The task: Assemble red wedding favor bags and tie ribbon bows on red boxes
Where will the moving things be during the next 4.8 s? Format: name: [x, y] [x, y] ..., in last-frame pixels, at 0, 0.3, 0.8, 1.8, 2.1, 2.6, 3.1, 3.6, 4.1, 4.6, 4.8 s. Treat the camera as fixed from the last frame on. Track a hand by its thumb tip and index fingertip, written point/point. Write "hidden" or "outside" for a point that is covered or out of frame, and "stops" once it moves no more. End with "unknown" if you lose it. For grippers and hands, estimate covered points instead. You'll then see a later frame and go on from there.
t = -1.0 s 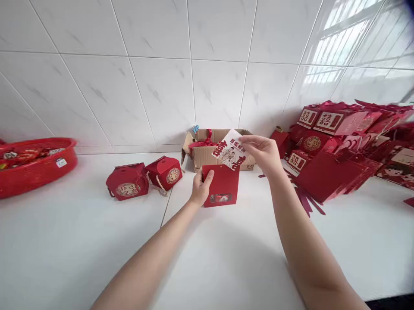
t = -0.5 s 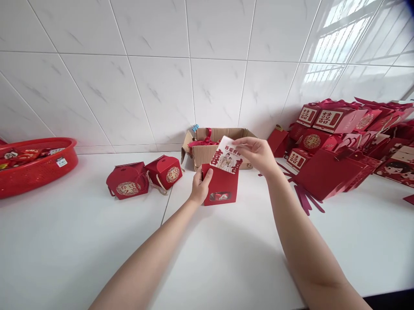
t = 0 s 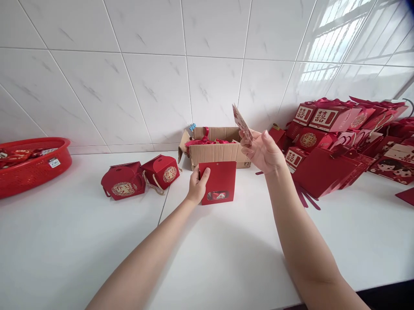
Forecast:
red favor bag with window: [217, 183] [217, 182] [220, 186] [225, 192] [224, 192] [225, 192] [223, 195] [223, 191] stops
wedding card with bride and groom: [242, 124] [231, 130] [223, 154] [225, 165] [223, 159] [237, 146] [224, 184] stops
left hand: [208, 168]/[210, 167] [208, 168]/[210, 167] [211, 172]/[213, 166] [216, 174]/[215, 173] [217, 175]/[217, 173] [215, 174]/[219, 174] [217, 174]/[215, 172] [208, 167]/[212, 162] [217, 169]/[216, 170] [220, 169]/[217, 169] [219, 168]/[215, 171]
right hand: [261, 129]/[244, 129] [239, 139]/[236, 142] [226, 162]/[220, 150] [235, 158]/[224, 165] [235, 155]/[223, 165] [238, 144]/[236, 143] [249, 194]/[221, 163] [228, 172]/[223, 171] [224, 172]/[219, 172] [226, 172]/[224, 173] [229, 176]/[227, 173]

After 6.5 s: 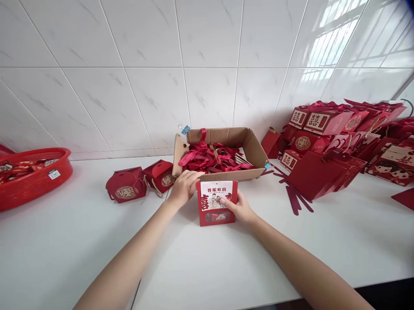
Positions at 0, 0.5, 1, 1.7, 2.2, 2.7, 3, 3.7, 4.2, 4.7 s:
red and tan handle strap: hidden hidden hidden [225, 151] [252, 132] [258, 212] [251, 214] stops
red and tan handle strap: hidden hidden hidden hidden hidden hidden hidden [245, 145] [277, 210] [267, 209]
left hand: [197, 180]/[205, 175] [201, 189]/[206, 185] stops
right hand: [221, 199]/[220, 191] [220, 202]/[219, 191] [254, 215]/[242, 200] [231, 150]/[222, 147] [248, 128]/[248, 129] [261, 208]/[247, 205] [254, 181]/[244, 180] [246, 147]/[247, 146] [277, 214]/[273, 212] [283, 182]/[277, 179]

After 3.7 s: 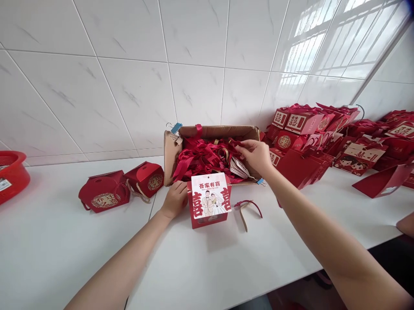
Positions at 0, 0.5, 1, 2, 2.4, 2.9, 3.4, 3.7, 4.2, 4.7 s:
red and tan handle strap: [235, 145] [267, 206] [258, 205] [258, 205] [258, 205] hidden hidden hidden hidden hidden
red and tan handle strap: hidden hidden hidden [226, 157] [238, 144] [251, 215] [249, 209] [249, 209] [249, 209] hidden
red and tan handle strap: hidden hidden hidden hidden hidden hidden hidden hidden [243, 146] [261, 222]
right hand: [236, 146]/[237, 146] [266, 209]/[262, 208] [271, 179]/[266, 176] [228, 155]/[224, 156] [248, 139]/[247, 137] [259, 208]/[261, 207] [241, 162]/[240, 163] [220, 153]/[225, 147] [248, 137]/[249, 135] [257, 215]/[251, 210]

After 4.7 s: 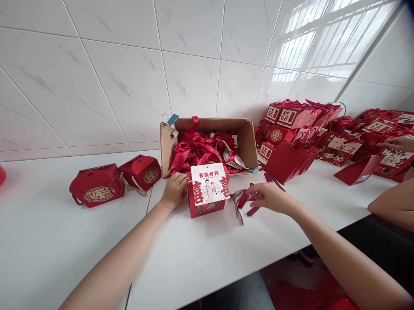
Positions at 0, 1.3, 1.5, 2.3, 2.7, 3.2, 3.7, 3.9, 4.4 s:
red and tan handle strap: hidden [261, 178] [248, 191] hidden hidden hidden hidden hidden hidden
red and tan handle strap: hidden [226, 143] [226, 143] [223, 143] [241, 149] [244, 196] [244, 196] [244, 196] hidden
red and tan handle strap: hidden hidden hidden hidden hidden hidden [215, 130] [231, 128] [249, 192]
right hand: [251, 203]/[246, 199] [279, 181]/[278, 179] [260, 193]/[259, 195] [228, 141]/[226, 141] [247, 145]/[242, 147] [239, 158]/[235, 159] [221, 130]/[213, 127] [240, 125]/[233, 125] [248, 182]/[249, 188]

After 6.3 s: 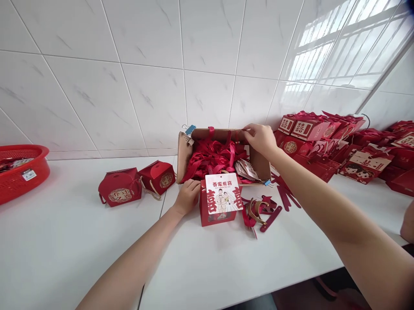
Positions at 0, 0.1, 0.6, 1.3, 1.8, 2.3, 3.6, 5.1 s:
red and tan handle strap: [238, 133] [251, 137] [271, 204] hidden hidden hidden hidden hidden
red and tan handle strap: hidden hidden hidden hidden [248, 137] [269, 154] [279, 225] [279, 225]
bunch of dark red handle straps: [287, 196] [287, 196] [287, 196] [287, 196] [287, 196] [287, 196] [287, 196] [285, 186]
right hand: [246, 133]/[244, 131] [257, 138]/[255, 138] [278, 204]/[272, 203] [229, 153]/[225, 146] [244, 145]/[241, 137] [277, 158]/[276, 158] [280, 206]/[281, 208] [282, 190]/[282, 189]

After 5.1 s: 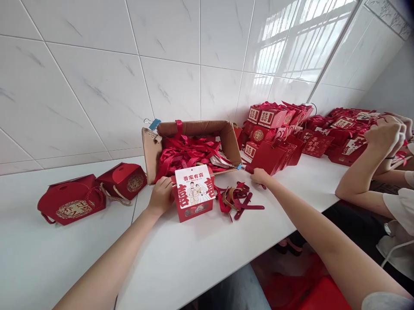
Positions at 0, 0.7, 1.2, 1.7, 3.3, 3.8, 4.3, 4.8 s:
cardboard box of ribbons: [192, 151] [193, 149] [183, 150] stops
bunch of dark red handle straps: [255, 172] [238, 135] hidden hidden [232, 150] [232, 161] [290, 94] hidden
left hand: [178, 187]/[178, 186] [173, 183]/[176, 177] [169, 179]/[169, 167] [169, 180]/[167, 168] [169, 181]/[168, 168] [169, 181]/[167, 169] [163, 178]/[167, 170] [163, 178]/[167, 169]
right hand: [254, 176]/[253, 175] [238, 133]/[231, 130] [240, 168]/[242, 165] [239, 166]/[241, 162] [231, 156]/[233, 156] [230, 162]/[232, 160] [262, 104]/[257, 89] [216, 137]/[215, 128]

